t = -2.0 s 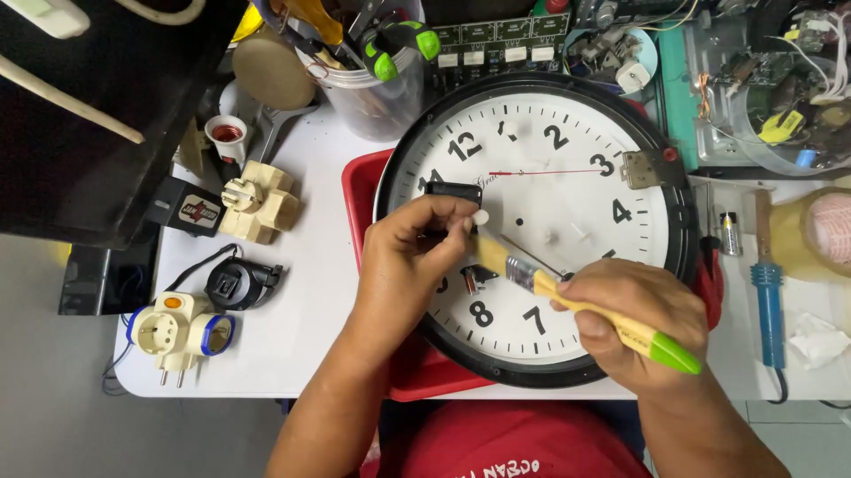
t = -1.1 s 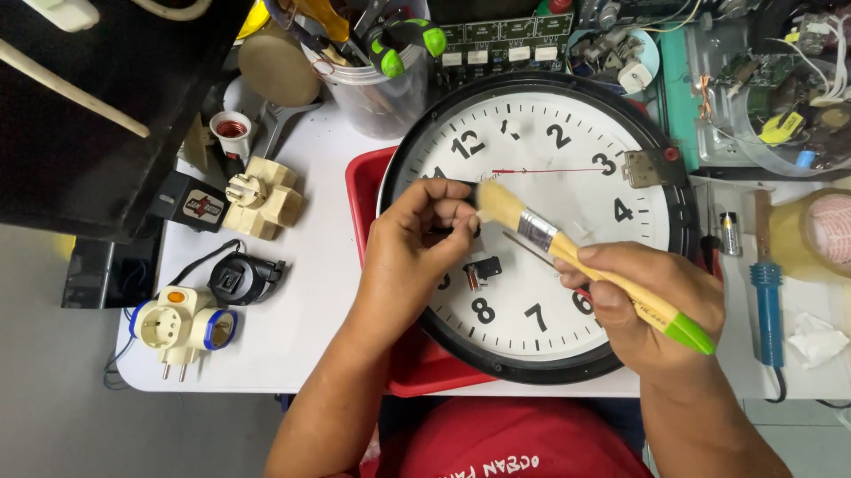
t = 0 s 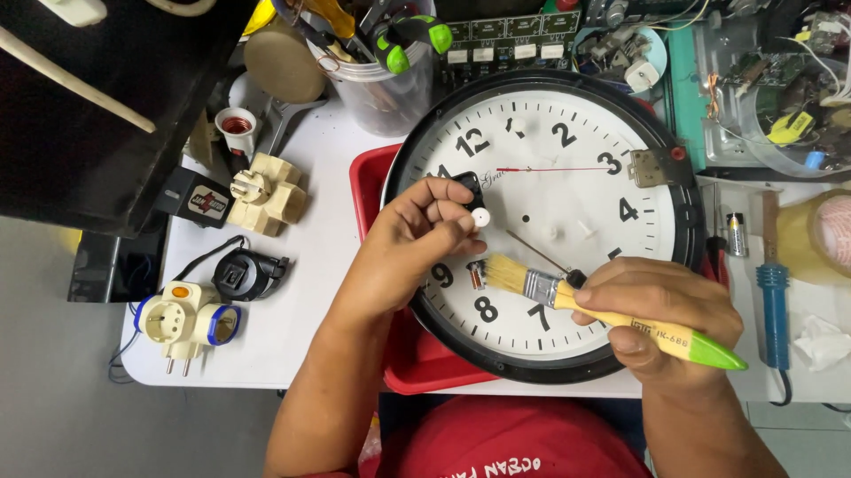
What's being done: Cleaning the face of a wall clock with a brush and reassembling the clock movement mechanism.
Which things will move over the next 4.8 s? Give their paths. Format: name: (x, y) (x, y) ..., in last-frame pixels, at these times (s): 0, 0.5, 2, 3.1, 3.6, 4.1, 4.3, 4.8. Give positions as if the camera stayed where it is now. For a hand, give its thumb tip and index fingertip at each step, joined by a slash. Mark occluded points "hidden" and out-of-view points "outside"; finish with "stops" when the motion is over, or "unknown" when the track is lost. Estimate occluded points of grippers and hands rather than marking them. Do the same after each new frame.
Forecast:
wooden paintbrush with green tip: (612, 312) (607, 317) (623, 275) (625, 279) (686, 290) (661, 252) (676, 266) (729, 302)
small white plastic gear: (480, 216) (489, 226) (486, 231) (497, 232) (485, 240) (579, 315) (625, 351) hidden
left hand: (465, 221)/(470, 202) (479, 233)/(476, 206) (486, 237)/(483, 210) (488, 239)/(483, 214) (485, 239)/(485, 230) (469, 220)/(472, 213) (511, 270)/(507, 269) (603, 361)/(624, 337)
right hand: (618, 337)/(586, 298) (589, 309)/(579, 308) (637, 285)/(606, 258) (643, 282)/(609, 264) (679, 317)/(656, 298) (621, 209)/(613, 206) (632, 224)/(627, 230) (685, 253)/(679, 250)

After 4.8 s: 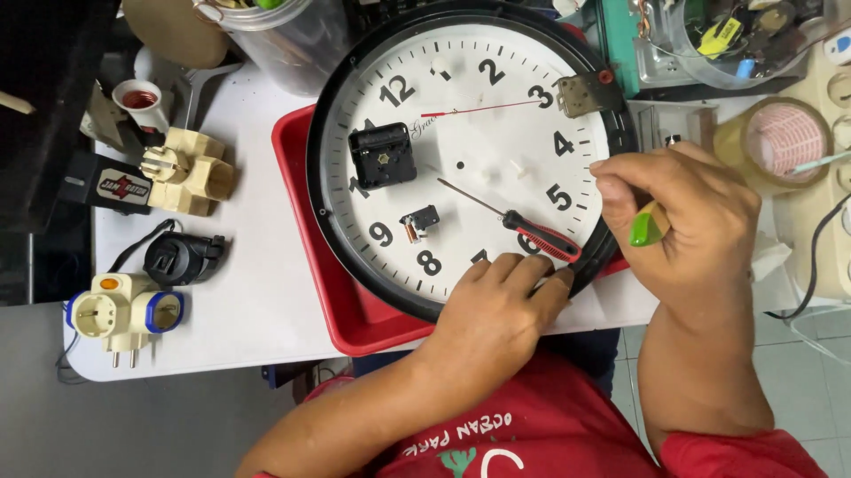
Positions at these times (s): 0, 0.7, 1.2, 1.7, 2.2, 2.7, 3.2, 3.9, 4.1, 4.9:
wooden paintbrush with green tip: (652, 219) (724, 223) (593, 86) (525, 160) (529, 175) (512, 196) (538, 146) (531, 165) (537, 169) (551, 194)
small white plastic gear: hidden hidden (428, 123) (394, 117) (407, 119) (411, 120) stops
left hand: (549, 298)/(567, 272) (540, 274)/(539, 272) (423, 129)/(430, 125) (400, 121)/(401, 123) (406, 127)/(411, 127) (402, 133)/(414, 127) (408, 131)/(414, 133) (413, 136)/(418, 134) (411, 134)/(417, 134) (411, 134)/(410, 139)
right hand: (606, 174)/(603, 172) (669, 191)/(637, 166) (646, 85)/(593, 71) (526, 181)/(521, 157) (508, 193)/(516, 165) (483, 220)/(475, 193) (529, 171)/(523, 138) (529, 184)/(509, 159) (536, 182)/(511, 157) (503, 169)/(500, 157)

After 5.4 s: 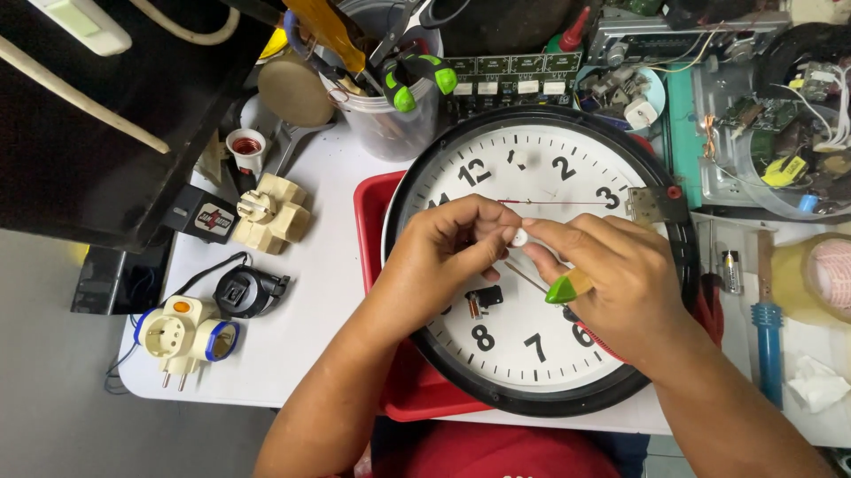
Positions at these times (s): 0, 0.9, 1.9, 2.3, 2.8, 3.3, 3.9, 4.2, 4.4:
wooden paintbrush with green tip: (574, 283) (582, 291) (658, 257) (592, 283) (592, 301) (608, 261) (580, 304) (582, 307) (632, 243)
small white plastic gear: (519, 238) (531, 241) (481, 196) (480, 199) (485, 203) stops
left hand: (515, 236)/(525, 231) (521, 247)/(525, 249) (469, 202)/(476, 200) (473, 200)/(475, 204) (471, 208)/(478, 204) (481, 210)/(483, 214) stops
right hand: (523, 244)/(529, 227) (531, 246)/(537, 230) (645, 270)/(611, 228) (563, 288)/(547, 272) (567, 330)/(543, 309) (579, 306)/(562, 276) (555, 346)/(538, 307) (579, 325)/(544, 287) (626, 299)/(596, 228)

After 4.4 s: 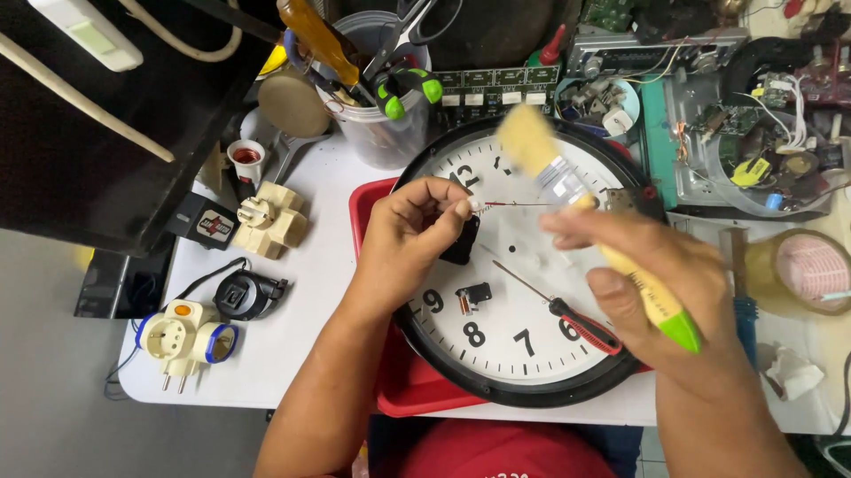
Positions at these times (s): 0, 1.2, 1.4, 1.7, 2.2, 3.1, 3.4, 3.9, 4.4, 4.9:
wooden paintbrush with green tip: (601, 230) (593, 250) (589, 275) (589, 267) (585, 273) (705, 264) (733, 301) (772, 309) (728, 323) (743, 252)
small white plastic gear: (473, 203) (475, 206) (476, 206) hidden hidden (436, 177) (416, 184) (366, 224) stops
left hand: (465, 207)/(468, 210) (470, 211)/(474, 211) (467, 211)/(471, 212) (464, 214)/(471, 210) (462, 215)/(471, 210) (428, 179)/(431, 183) (408, 187)/(411, 189) (361, 224)/(363, 230) (355, 221)/(359, 226) (362, 223)/(364, 225)
right hand: (596, 280)/(570, 219) (625, 265)/(556, 222) (612, 273)/(536, 267) (610, 272)/(543, 254) (612, 281)/(545, 260) (707, 275)/(692, 240) (766, 336)/(722, 278) (770, 364)/(761, 324) (710, 360)/(714, 332) (742, 301)/(756, 253)

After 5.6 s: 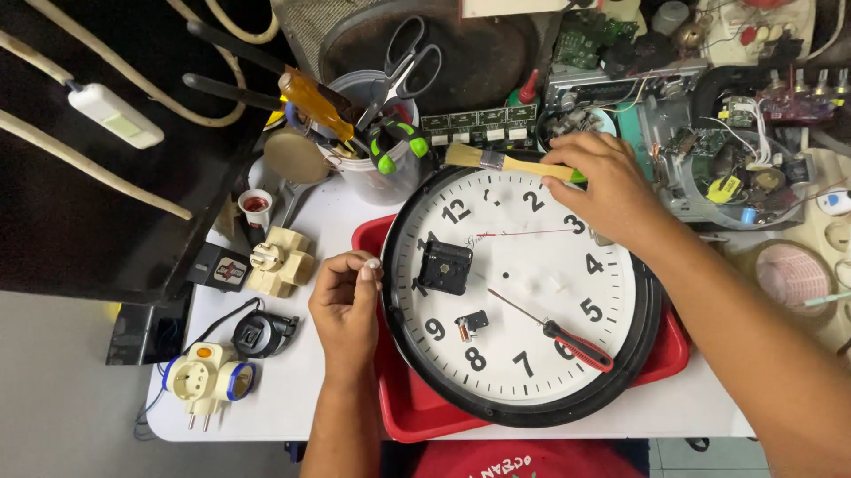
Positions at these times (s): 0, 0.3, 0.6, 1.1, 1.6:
small white plastic gear: (374, 264) (373, 266) (399, 259) (432, 245) (437, 233)
left hand: (369, 264)/(369, 268) (368, 267)/(368, 271) (393, 264)/(394, 262) (420, 244)/(424, 255) (432, 237)/(433, 243)
right hand: (549, 181)/(545, 164) (566, 187)/(562, 154) (702, 317)/(692, 303) (685, 356)/(683, 337) (682, 363)/(678, 351)

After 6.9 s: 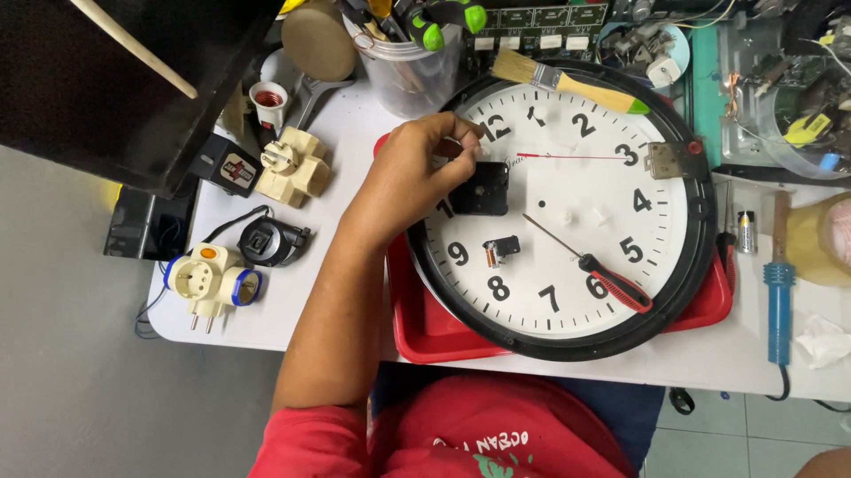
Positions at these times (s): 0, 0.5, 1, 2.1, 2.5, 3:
left hand: (473, 158)/(472, 157) (472, 164)/(476, 163) (458, 133)/(458, 136) (450, 144)/(456, 144) (450, 143)/(458, 142) (455, 137)/(457, 142)

